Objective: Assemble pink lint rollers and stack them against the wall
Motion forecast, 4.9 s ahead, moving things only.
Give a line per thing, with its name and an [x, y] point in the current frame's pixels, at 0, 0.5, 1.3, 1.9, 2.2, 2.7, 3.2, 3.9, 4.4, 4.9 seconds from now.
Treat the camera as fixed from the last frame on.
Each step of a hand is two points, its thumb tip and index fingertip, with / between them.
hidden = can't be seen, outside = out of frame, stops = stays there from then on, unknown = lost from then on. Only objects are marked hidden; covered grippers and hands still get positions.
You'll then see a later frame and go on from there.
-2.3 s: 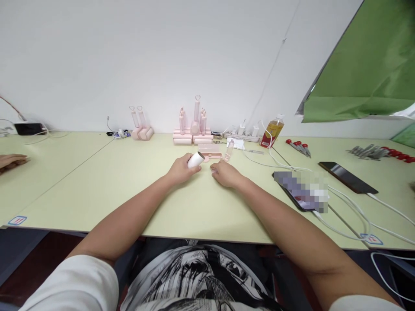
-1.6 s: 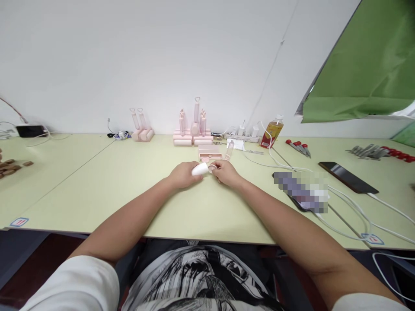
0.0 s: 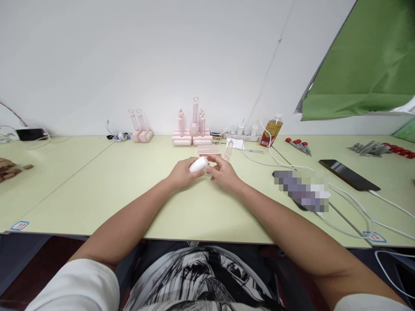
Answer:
small pink end cap: hidden hidden hidden hidden [211, 167] [212, 162] [209, 159] [207, 154] [201, 155] hidden
left hand: [204, 171]/[202, 163] [203, 170]/[201, 163] [197, 159]/[189, 160] [192, 163]/[186, 158] [192, 177]/[192, 169] [190, 175]/[193, 165] [201, 175]/[199, 165] [200, 171]/[196, 161] [197, 170]/[193, 161] [196, 170]/[191, 161]
right hand: [206, 167]/[204, 157] [203, 177]/[204, 151] [205, 172]/[205, 163] [211, 167]/[209, 164] [210, 168]/[209, 167] [211, 163]/[211, 163] [209, 162]/[211, 161] [212, 163]/[231, 136] [212, 168]/[212, 155] [214, 166]/[216, 161]

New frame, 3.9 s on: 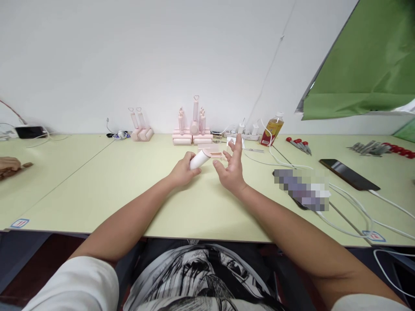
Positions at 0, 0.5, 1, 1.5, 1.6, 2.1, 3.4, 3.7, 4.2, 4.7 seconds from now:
white adhesive roll: [199, 159] [196, 159] [194, 160] [186, 152] [185, 152] [194, 164] [198, 163] [202, 168] stops
pink roller frame: [213, 154] [213, 154] [210, 154] [200, 174] [197, 176] [200, 181] [204, 174] [205, 175] [201, 177] [201, 177]
left hand: [200, 169]/[196, 160] [198, 169]/[193, 160] [196, 169]/[191, 160] [191, 156]/[180, 141] [191, 155]/[181, 142] [200, 165]/[195, 154] [200, 173]/[204, 156] [208, 173]/[210, 167] [209, 175]/[204, 172] [209, 177]/[203, 173]
right hand: [212, 162]/[232, 135] [212, 167]/[213, 153] [214, 165]/[216, 159] [213, 165]/[208, 162] [210, 166]/[207, 164] [206, 166]/[208, 169] [208, 159]/[204, 165] [205, 162]/[206, 169] [204, 166]/[209, 173] [203, 169]/[209, 170]

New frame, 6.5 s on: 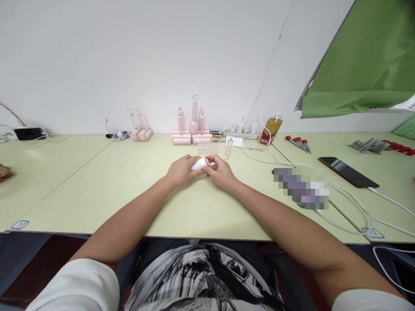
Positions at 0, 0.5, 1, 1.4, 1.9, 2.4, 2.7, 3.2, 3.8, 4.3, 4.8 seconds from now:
translucent pink roller handle: [228, 148] [228, 148] [228, 148] [228, 148] [228, 148] [235, 147] [238, 145] hidden [201, 165] [199, 167] [200, 174]
left hand: [204, 171]/[202, 161] [195, 166]/[191, 155] [187, 164]/[191, 158] [191, 165]/[192, 159] [191, 165]/[192, 158] [191, 164]/[192, 158] [191, 163]/[192, 157] [198, 169]/[205, 158] [207, 169]/[199, 164] [207, 169]/[199, 169] [206, 178]/[200, 176]
right hand: [203, 168]/[204, 161] [214, 158]/[214, 151] [217, 162]/[219, 150] [216, 162]/[220, 150] [216, 160]/[223, 151] [221, 157]/[227, 152] [228, 151]/[230, 145] [206, 170]/[203, 168] [212, 158]/[212, 153] [208, 163]/[208, 165] [208, 172]/[217, 179]

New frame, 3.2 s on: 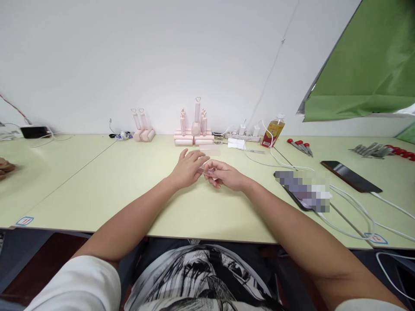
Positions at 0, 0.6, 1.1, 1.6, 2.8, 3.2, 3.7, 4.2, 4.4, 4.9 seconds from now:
translucent pink roller handle: [210, 172] [207, 165] [206, 167] [207, 173] [209, 181] [207, 175] [206, 166] [209, 166] [211, 170] [216, 181]
left hand: [200, 170]/[207, 159] [209, 170]/[201, 165] [208, 170]/[200, 170] [207, 179]/[201, 177] [212, 185]/[206, 182] [210, 177]/[205, 166] [208, 170]/[207, 163] [201, 167]/[201, 159] [196, 161]/[195, 154] [196, 154]/[196, 163]
right hand: [208, 171]/[205, 169] [214, 159]/[214, 155] [209, 164]/[210, 166] [210, 173]/[219, 180] [213, 179]/[221, 185] [212, 177]/[210, 177] [209, 175]/[211, 173] [210, 173]/[208, 166] [211, 174]/[208, 169] [207, 174]/[210, 179]

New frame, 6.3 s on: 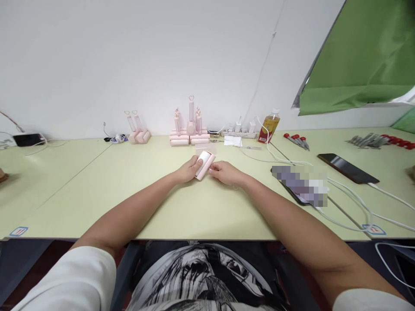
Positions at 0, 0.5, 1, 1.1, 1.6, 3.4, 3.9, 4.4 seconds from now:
pink roller frame: [206, 167] [207, 165] [207, 164] [207, 162] [211, 162] [171, 125] stops
translucent pink roller handle: [214, 171] [213, 169] [212, 167] [212, 166] [223, 181] [169, 111] stops
translucent pink roller cover: [206, 148] [207, 147] [193, 153] [196, 153] [205, 159] [169, 130] stops
pink lint roller with heart loop: [132, 131] [132, 131] [132, 131] [132, 131] [132, 131] [132, 131] [129, 121] [132, 126]
left hand: [202, 158]/[202, 163] [202, 152]/[202, 144] [191, 155]/[190, 154] [195, 159]/[193, 156] [203, 178]/[209, 156] [157, 116]/[159, 117] [146, 131]/[137, 131] [146, 135]/[140, 137]
right hand: [208, 172]/[213, 175] [210, 171]/[214, 174] [209, 168]/[213, 173] [209, 167]/[212, 172] [206, 167]/[211, 172] [203, 169]/[203, 175] stops

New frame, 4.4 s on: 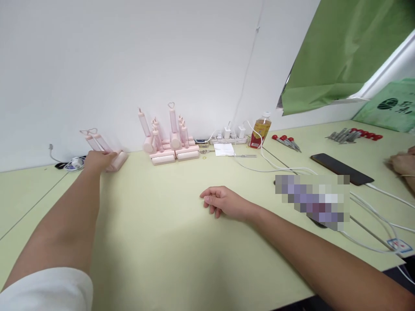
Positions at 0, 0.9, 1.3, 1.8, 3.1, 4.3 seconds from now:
pink lint roller with heart loop: [95, 147] [159, 183] [162, 186] [177, 193] [209, 208] [205, 212]
pink lint roller with heart loop: [112, 155] [202, 184] [209, 170] [217, 167] [220, 164] [215, 163]
translucent pink roller cover: hidden [165, 187] [170, 189] [184, 194] [191, 187] [164, 186]
left hand: [118, 155]/[110, 158] [167, 180]/[168, 178] [167, 179]/[169, 173] [178, 182]/[180, 173] [190, 193]/[178, 172] [197, 202]/[194, 183]
right hand: [201, 199]/[201, 201] [203, 194]/[201, 181] [214, 178]/[211, 166] [212, 174]/[212, 161] [214, 174]/[201, 198] [221, 169]/[222, 159]

